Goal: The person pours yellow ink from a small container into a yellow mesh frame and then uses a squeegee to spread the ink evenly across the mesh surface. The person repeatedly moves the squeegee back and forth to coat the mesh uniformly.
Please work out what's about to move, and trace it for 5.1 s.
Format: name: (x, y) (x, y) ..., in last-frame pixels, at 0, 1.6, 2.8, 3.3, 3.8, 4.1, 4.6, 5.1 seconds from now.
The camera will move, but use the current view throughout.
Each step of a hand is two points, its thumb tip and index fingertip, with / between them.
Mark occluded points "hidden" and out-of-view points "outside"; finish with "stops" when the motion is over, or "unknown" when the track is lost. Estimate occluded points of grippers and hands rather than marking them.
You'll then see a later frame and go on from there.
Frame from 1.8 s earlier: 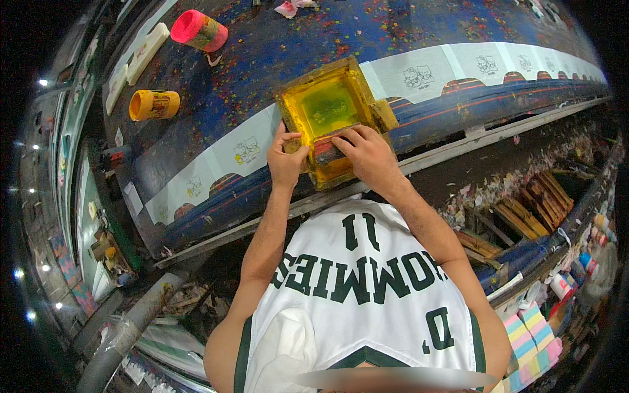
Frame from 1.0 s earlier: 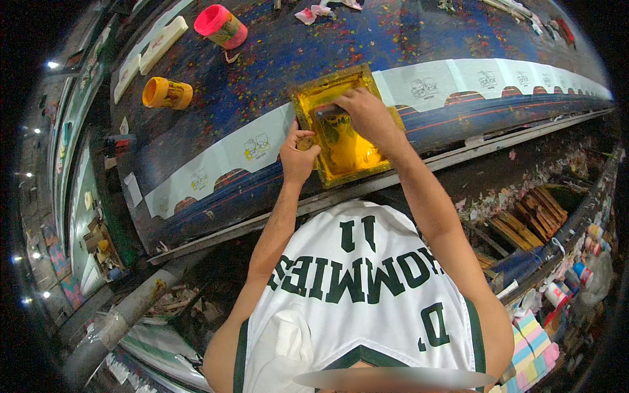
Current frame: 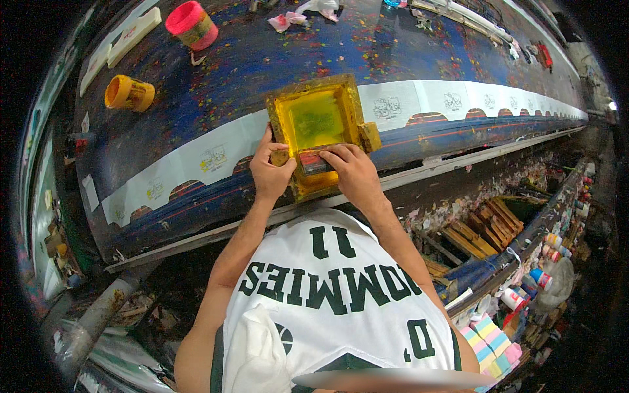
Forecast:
yellow mesh printing frame: (318, 134) (380, 124) (436, 110) (434, 109) (437, 111) (441, 112) (444, 109) (476, 104)
small red-brown squeegee: (320, 159) (377, 102) (442, 130) (451, 127) (445, 100) (445, 111) (450, 129) (481, 121)
left hand: (291, 156)/(284, 148) (351, 139)/(345, 129) (412, 126)/(410, 116) (417, 122)/(414, 113) (418, 122)/(414, 112) (423, 122)/(420, 114) (420, 122)/(417, 113) (458, 115)/(458, 108)
right hand: (340, 170)/(323, 152) (392, 109)/(382, 97) (451, 145)/(446, 125) (458, 141)/(456, 123) (455, 106)/(448, 96) (456, 118)/(448, 106) (460, 140)/(454, 123) (488, 133)/(485, 117)

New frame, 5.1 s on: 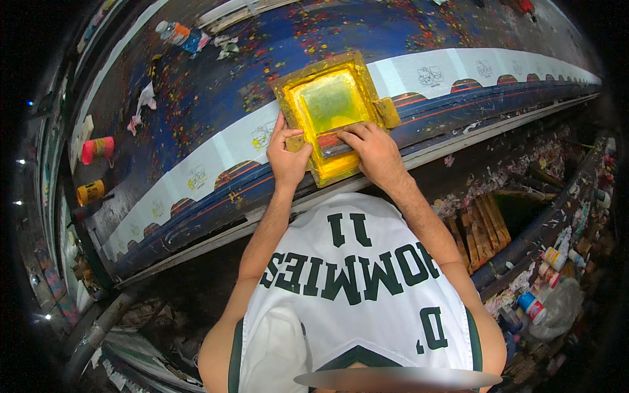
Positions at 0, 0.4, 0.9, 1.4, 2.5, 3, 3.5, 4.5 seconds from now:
yellow mesh printing frame: (329, 116) (344, 109) (346, 111) (354, 118) (389, 96) (415, 91) (416, 93) (425, 93)
small red-brown squeegee: (337, 140) (354, 133) (355, 136) (351, 116) (396, 121) (431, 111) stops
left hand: (306, 142)/(301, 134) (316, 136)/(311, 126) (320, 136)/(314, 127) (327, 138)/(321, 128) (363, 122)/(358, 112) (393, 110)/(389, 99) (392, 112)/(387, 102) (400, 109)/(394, 98)
right hand: (359, 151)/(342, 133) (367, 141)/(357, 127) (370, 134)/(359, 128) (369, 117)/(353, 108) (414, 132)/(400, 116) (442, 121)/(433, 105) (441, 124)/(432, 111) (447, 122)/(435, 106)

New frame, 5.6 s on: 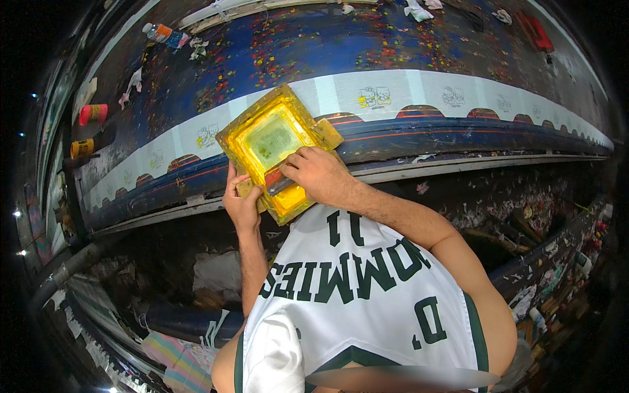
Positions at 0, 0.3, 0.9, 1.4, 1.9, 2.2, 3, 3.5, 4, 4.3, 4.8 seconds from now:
yellow mesh printing frame: (278, 151) (243, 176) (268, 146) (366, 104) (435, 100) (435, 103) (443, 107) (448, 106) (463, 101) (495, 105) (489, 106)
small red-brown squeegee: (283, 174) (253, 201) (274, 169) (370, 125) (446, 117) (447, 120) (446, 92) (450, 124) (466, 122) (498, 123) (500, 125)
left hand: (257, 187)/(248, 177) (233, 212)/(224, 204) (248, 180)/(240, 170) (332, 125)/(327, 113) (411, 111)/(408, 99) (410, 113)/(407, 101) (418, 114)/(414, 104) (420, 116)/(417, 106) (439, 113)/(437, 104) (474, 113)/(472, 105) (473, 113)/(470, 105)
right hand: (300, 183)/(285, 170) (269, 201)/(259, 193) (293, 178)/(278, 163) (387, 140)/(375, 119) (456, 128)/(450, 112) (457, 130)/(450, 114) (456, 99)/(448, 87) (464, 133)/(455, 116) (478, 135)/(472, 117) (506, 135)/(502, 119) (506, 136)/(502, 122)

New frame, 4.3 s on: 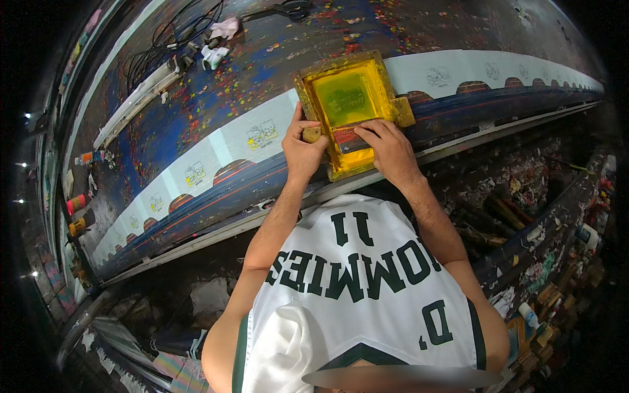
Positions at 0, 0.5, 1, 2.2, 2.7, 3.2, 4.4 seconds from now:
yellow mesh printing frame: (349, 113) (352, 113) (356, 117) (405, 96) (424, 91) (425, 93) (444, 86)
small red-brown squeegee: (354, 137) (359, 138) (347, 96) (413, 120) (435, 112) (429, 97) (451, 108)
left hand: (322, 137)/(317, 128) (324, 136)/(317, 128) (327, 138)/(320, 126) (380, 118)/(373, 109) (402, 110)/(394, 102) (401, 111)/(393, 103) (423, 104)/(418, 95)
right hand: (373, 146)/(358, 130) (376, 147)/(361, 132) (366, 101)/(350, 91) (429, 130)/(417, 113) (450, 123)/(439, 106) (443, 102)/(431, 89) (465, 118)/(456, 101)

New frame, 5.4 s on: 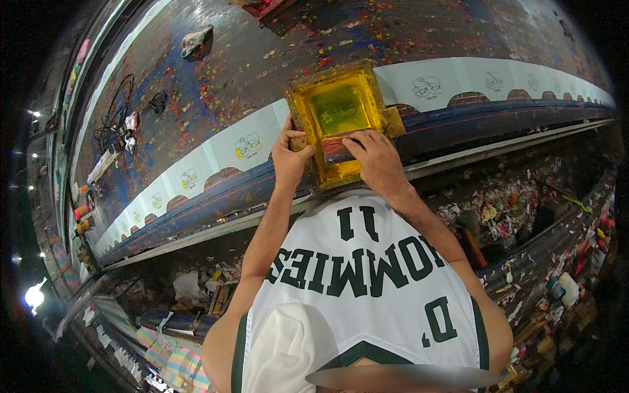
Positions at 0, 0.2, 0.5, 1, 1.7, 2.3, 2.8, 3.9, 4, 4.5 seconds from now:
yellow mesh printing frame: (340, 122) (339, 127) (342, 128) (346, 128) (376, 114) (405, 105) (408, 103) (414, 103) (412, 104) (475, 91)
small red-brown squeegee: (343, 147) (342, 155) (329, 105) (352, 150) (381, 137) (414, 129) (414, 106) (420, 125) (418, 126) (481, 113)
left hand: (311, 145)/(303, 139) (311, 149)/(302, 142) (314, 148)/(305, 140) (324, 147)/(316, 137) (350, 134)/(344, 126) (378, 126)/(371, 115) (380, 122)/(373, 111) (388, 121)/(382, 112) (386, 121)/(380, 113) (451, 105)/(446, 97)
right hand: (362, 154)/(347, 139) (359, 157)/(347, 144) (349, 110)/(334, 98) (371, 158)/(354, 142) (403, 144)/(387, 127) (430, 140)/(419, 122) (430, 110)/(418, 98) (436, 133)/(424, 119) (437, 134)/(424, 119) (492, 123)/(484, 107)

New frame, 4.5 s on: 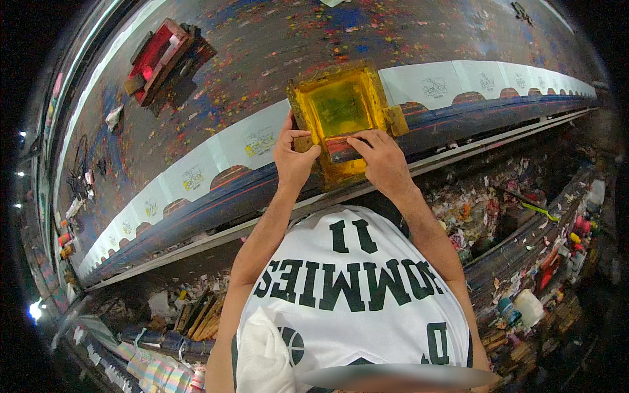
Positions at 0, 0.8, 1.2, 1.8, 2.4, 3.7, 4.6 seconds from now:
yellow mesh printing frame: (343, 121) (348, 117) (357, 121) (356, 120) (409, 101) (425, 103) (445, 89)
small red-brown squeegee: (347, 147) (355, 146) (351, 105) (364, 145) (415, 125) (425, 95) (452, 112)
left hand: (314, 145)/(308, 136) (320, 140)/(311, 131) (327, 138)/(321, 131) (332, 137)/(325, 129) (383, 118)/(378, 110) (402, 116)/(395, 107) (423, 105)/(419, 95)
right hand: (365, 155)/(351, 139) (372, 151)/(358, 138) (369, 108)/(353, 97) (382, 151)/(367, 136) (431, 136)/(421, 119) (441, 103)/(429, 90) (465, 123)/(458, 107)

